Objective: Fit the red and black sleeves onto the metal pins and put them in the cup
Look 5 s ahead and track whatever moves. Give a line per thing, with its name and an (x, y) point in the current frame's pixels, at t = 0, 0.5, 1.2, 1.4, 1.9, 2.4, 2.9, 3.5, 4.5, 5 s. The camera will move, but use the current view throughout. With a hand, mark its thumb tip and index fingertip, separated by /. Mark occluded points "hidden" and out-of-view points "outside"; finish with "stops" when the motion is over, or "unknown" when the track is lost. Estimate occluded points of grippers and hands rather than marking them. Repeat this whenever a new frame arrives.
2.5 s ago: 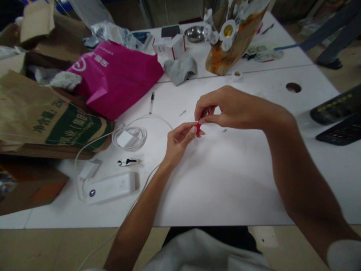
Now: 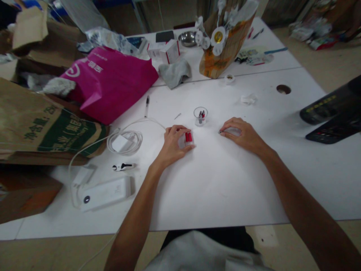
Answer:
red sleeve: (203, 115) (203, 115) (203, 115) (203, 115) (203, 115) (203, 115) (203, 115) (203, 115) (199, 119) (188, 131)
metal pin: hidden hidden hidden hidden hidden hidden hidden (203, 111) (201, 112) (190, 128)
left hand: (193, 146)/(192, 132) (193, 146)/(191, 132) (193, 145)/(191, 132) (193, 145)/(191, 132) (193, 145)/(191, 131) (176, 125)/(174, 123) (171, 123)/(168, 123) (173, 124)/(169, 123) (193, 132)/(185, 124) (195, 133)/(190, 132)
right hand: (220, 133)/(221, 133) (221, 134)/(221, 132) (221, 133)/(221, 133) (221, 133)/(222, 133) (225, 130)/(225, 127) (212, 88)/(215, 87) (208, 102)/(207, 103) (204, 111)/(203, 112) (204, 112)/(203, 114) (194, 128)/(194, 128)

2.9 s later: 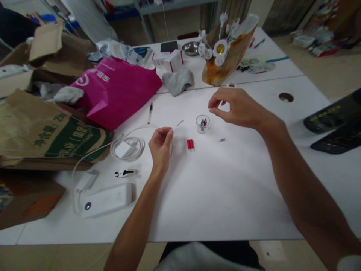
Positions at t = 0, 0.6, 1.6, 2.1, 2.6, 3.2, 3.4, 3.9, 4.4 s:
red sleeve: (205, 123) (205, 123) (201, 129) (190, 140) (194, 140) (195, 139) (195, 140) (196, 140) (189, 136)
metal pin: hidden (205, 119) (203, 122) (192, 137) (196, 137) (196, 136) (197, 135) (198, 136) (207, 127)
left hand: (174, 131)/(170, 130) (175, 132)/(171, 130) (195, 141)/(187, 132) (197, 142)/(192, 140) (199, 144)/(198, 141) (198, 144)/(197, 139) (198, 144)/(198, 140) (196, 144)/(197, 140) (190, 140)/(190, 131)
right hand: (210, 111)/(209, 112) (206, 120)/(205, 120) (206, 123)/(205, 125) (196, 137)/(196, 138) (200, 136)/(197, 143) (200, 135)/(197, 140) (200, 136)/(194, 138) (200, 135)/(199, 141) (213, 130)/(209, 130)

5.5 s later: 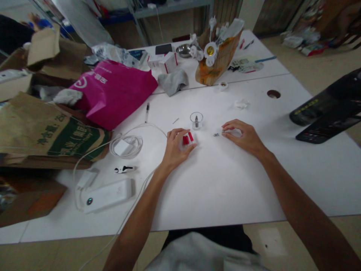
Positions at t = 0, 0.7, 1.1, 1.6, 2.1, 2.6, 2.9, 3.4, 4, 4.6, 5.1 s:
right hand: (222, 134)/(223, 133) (221, 136)/(220, 134) (219, 136)/(219, 135) (219, 136)/(219, 135) (220, 136)/(220, 134) (220, 135)/(220, 135) (219, 136)/(220, 135) (220, 136)/(219, 135) (223, 131)/(223, 128) (199, 115)/(199, 115) (198, 118)/(196, 121)

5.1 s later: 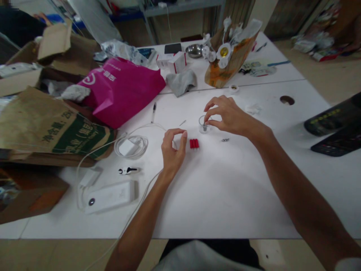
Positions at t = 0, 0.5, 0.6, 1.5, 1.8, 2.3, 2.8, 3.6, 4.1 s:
black sleeve: (205, 127) (204, 127) (204, 128) (202, 129) (197, 137) (196, 138) (200, 138) (200, 141) (197, 141)
metal pin: (205, 123) (204, 123) (204, 123) (205, 123) (199, 131) (201, 133) (203, 134) (203, 137) (200, 139)
left hand: (185, 132)/(185, 134) (186, 133)/(186, 134) (186, 133)/(186, 134) (198, 140)/(192, 134) (200, 142)/(197, 139) (198, 141)/(197, 138) (201, 143)/(199, 140) (205, 145)/(203, 142) (202, 143)/(197, 139)
right hand: (207, 121)/(205, 125) (207, 122)/(206, 126) (207, 122)/(206, 126) (208, 124)/(205, 125) (200, 132)/(199, 134) (203, 133)/(203, 135) (205, 134)/(205, 136) (208, 137)/(205, 141) (207, 139)/(205, 143)

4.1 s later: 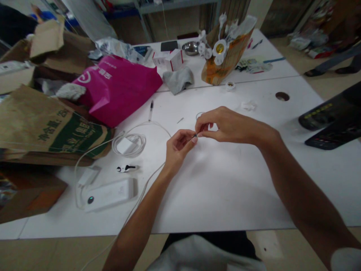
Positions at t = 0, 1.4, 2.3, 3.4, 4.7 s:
black sleeve: (195, 137) (192, 138) (191, 142) (188, 129) (194, 133)
metal pin: (197, 135) (193, 131) (195, 136) (235, 123) (233, 130)
left hand: (199, 139)/(195, 136) (193, 133)/(193, 134) (195, 133)/(195, 137) (197, 138)/(187, 122) (201, 142)/(194, 126)
right hand: (203, 135)/(202, 139) (197, 130)/(195, 132) (201, 133)/(197, 139) (234, 126)/(235, 124) (233, 132)/(233, 129)

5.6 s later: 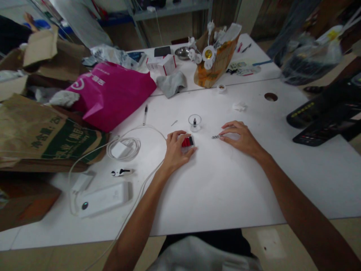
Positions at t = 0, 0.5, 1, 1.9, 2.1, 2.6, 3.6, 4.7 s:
left hand: (194, 148)/(191, 136) (194, 149)/(191, 136) (194, 149)/(191, 137) (194, 149)/(192, 137) (194, 149)/(191, 137) (193, 149)/(191, 137) (193, 150)/(190, 136) (169, 132)/(172, 144)
right hand: (221, 137)/(219, 136) (220, 138)/(218, 136) (220, 138)/(217, 136) (220, 137)/(219, 136) (220, 137)/(219, 136) (220, 138)/(219, 137) (220, 138)/(218, 136) (250, 112)/(247, 121)

